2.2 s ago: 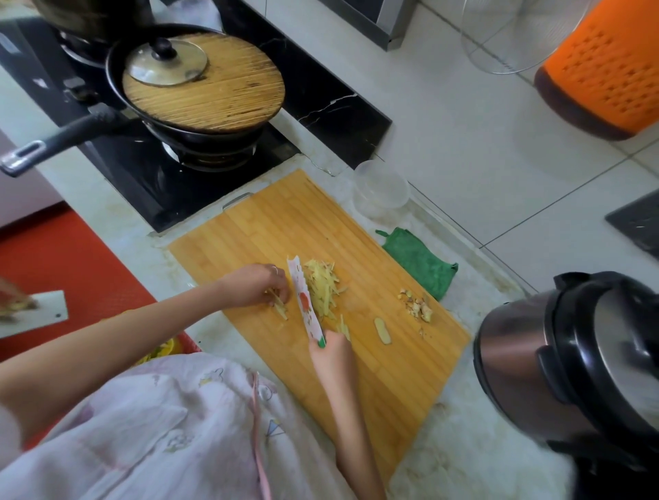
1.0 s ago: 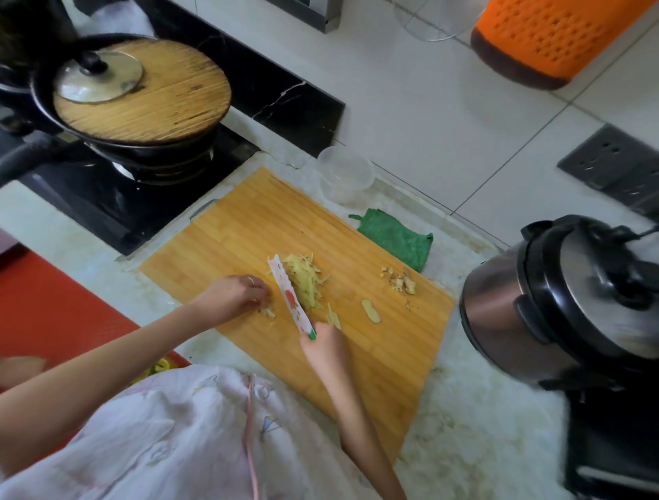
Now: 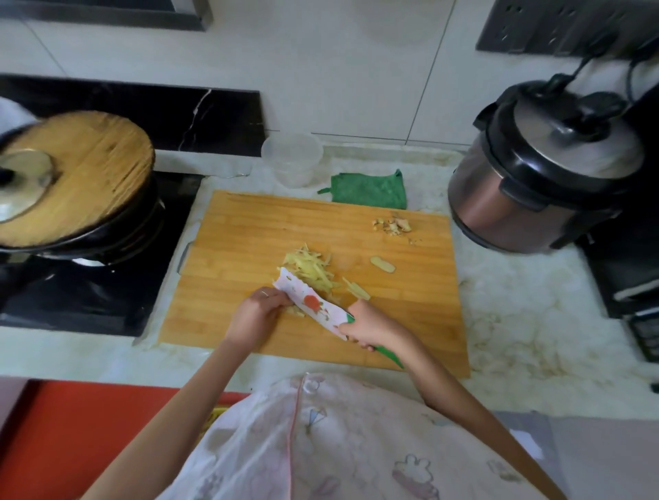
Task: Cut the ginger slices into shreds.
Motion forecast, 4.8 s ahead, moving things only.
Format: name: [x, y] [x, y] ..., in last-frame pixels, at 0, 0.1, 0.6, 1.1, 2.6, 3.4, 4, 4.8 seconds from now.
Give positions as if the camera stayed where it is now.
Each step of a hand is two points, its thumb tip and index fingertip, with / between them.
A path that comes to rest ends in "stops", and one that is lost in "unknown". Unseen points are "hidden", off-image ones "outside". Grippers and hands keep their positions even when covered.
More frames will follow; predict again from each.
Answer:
floral knife with green handle: [321, 308] [322, 309] [314, 311] [312, 308] [299, 312] [295, 311] [300, 309] [297, 297]
thin ginger slices: [293, 309] [293, 311] [291, 309] [290, 308] [281, 303] [280, 302] [286, 308] [288, 309]
right hand: [341, 326]/[351, 329] [342, 329]/[349, 333] [339, 328]/[351, 338] [335, 321]/[347, 335] [330, 324]/[322, 325] [323, 324]/[314, 321] [328, 321]/[320, 313] [316, 313]/[320, 326]

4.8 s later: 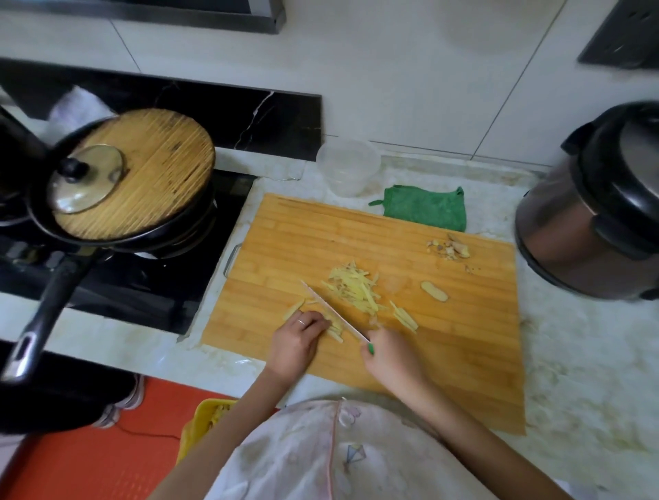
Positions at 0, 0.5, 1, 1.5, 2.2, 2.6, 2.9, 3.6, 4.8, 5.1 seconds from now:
floral knife with green handle: [343, 321] [342, 331] [343, 326] [342, 331] [346, 308] [350, 334] [349, 337] [353, 340] [348, 343] [348, 342]
right hand: [361, 341]/[365, 356] [369, 349]/[368, 359] [364, 345]/[377, 362] [366, 351]/[377, 369] [360, 330]/[366, 346] [369, 352]/[377, 370] [374, 358]/[387, 373] [372, 365]/[383, 383] stops

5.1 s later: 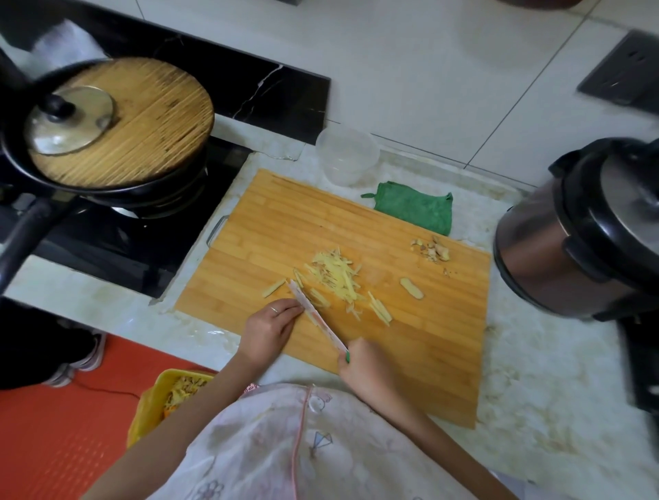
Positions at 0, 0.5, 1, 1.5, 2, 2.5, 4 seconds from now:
floral knife with green handle: [323, 325] [321, 322] [326, 328] [347, 291] [341, 304] [335, 305] [295, 306]
narrow ginger piece: [274, 288] [274, 288] [274, 288] [281, 283] [276, 283] [294, 301] [296, 312]
left hand: [294, 313]/[300, 310] [294, 310]/[299, 307] [290, 310]/[298, 307] [284, 307]/[297, 297] [268, 289]/[268, 284] [295, 303]/[282, 295] [292, 309]/[292, 307]
right hand: [344, 350]/[352, 367] [338, 357]/[346, 368] [347, 360]/[354, 371] [356, 318]/[359, 337] [352, 331]/[355, 344] [347, 332]/[349, 342] [317, 334]/[311, 324]

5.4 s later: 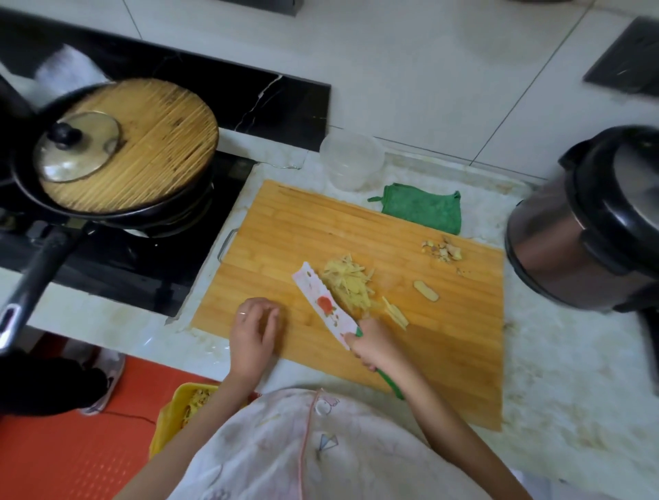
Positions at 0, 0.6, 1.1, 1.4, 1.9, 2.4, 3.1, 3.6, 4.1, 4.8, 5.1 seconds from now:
floral knife with green handle: [331, 310] [502, 285] [500, 302] [517, 309] [524, 314] [480, 303] [334, 320] [323, 321] [324, 320] [331, 323] [333, 322]
small stack of ginger slices: [395, 313] [399, 318] [404, 322] [432, 292] [433, 291] [402, 271] [299, 310] [298, 312] [296, 308] [314, 313] [314, 316]
left hand: [273, 307]/[275, 310] [384, 316]/[401, 303] [395, 314]/[398, 313] [421, 290]/[423, 291] [422, 294]/[430, 284] [393, 281]/[393, 282] [305, 319]/[287, 308] [299, 336]/[293, 301] [297, 318]/[286, 298] [311, 311]/[300, 306] [302, 308]/[303, 308]
right hand: [347, 332]/[347, 341] [484, 314]/[484, 328] [484, 330]/[481, 342] [497, 334]/[498, 346] [505, 339]/[499, 345] [468, 330]/[465, 343] [343, 345]/[333, 337] [332, 347]/[326, 333] [331, 348]/[330, 329] [344, 350]/[332, 341] [344, 350]/[333, 337]

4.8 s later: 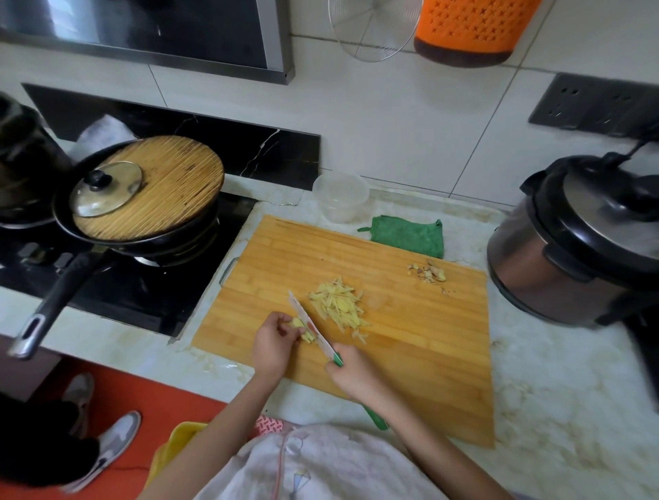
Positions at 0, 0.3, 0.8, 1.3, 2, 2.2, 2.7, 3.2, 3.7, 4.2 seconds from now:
floral knife with green handle: [318, 336] [320, 336] [317, 341] [309, 339] [300, 329] [300, 328] [302, 333] [293, 323] [285, 319] [296, 331]
left hand: [302, 329]/[291, 323] [293, 325]/[293, 324] [292, 343]/[305, 337] [292, 340]/[306, 334] [296, 326]/[300, 332] [294, 325]/[297, 332] stops
right hand: [331, 361]/[320, 354] [330, 361]/[321, 351] [327, 360]/[320, 347] [322, 360]/[318, 333] [313, 352]/[313, 342] [314, 350]/[311, 342] [318, 359]/[315, 347] [308, 346]/[306, 334] [305, 340]/[302, 325] [312, 355]/[310, 340]

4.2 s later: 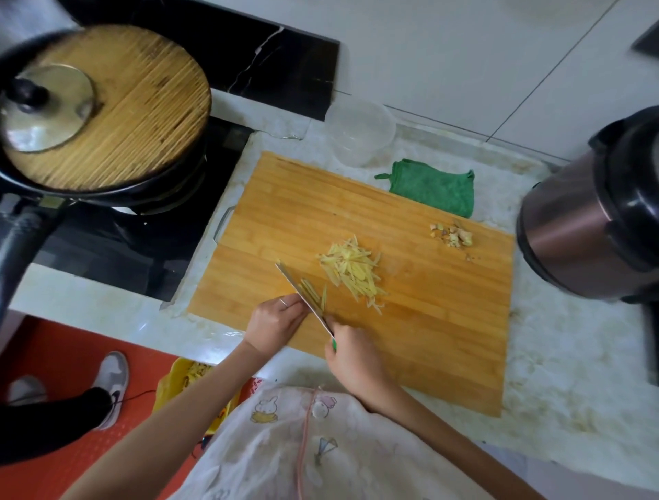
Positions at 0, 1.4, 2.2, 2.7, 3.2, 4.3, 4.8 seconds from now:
floral knife with green handle: [310, 305] [315, 289] [310, 299] [327, 289] [317, 301] [317, 292] [314, 298]
right hand: [329, 334]/[325, 314] [335, 317]/[331, 326] [330, 330]/[327, 334] [343, 318]/[336, 329] [338, 329]/[345, 343] [337, 322]/[338, 338] [334, 330]/[334, 339]

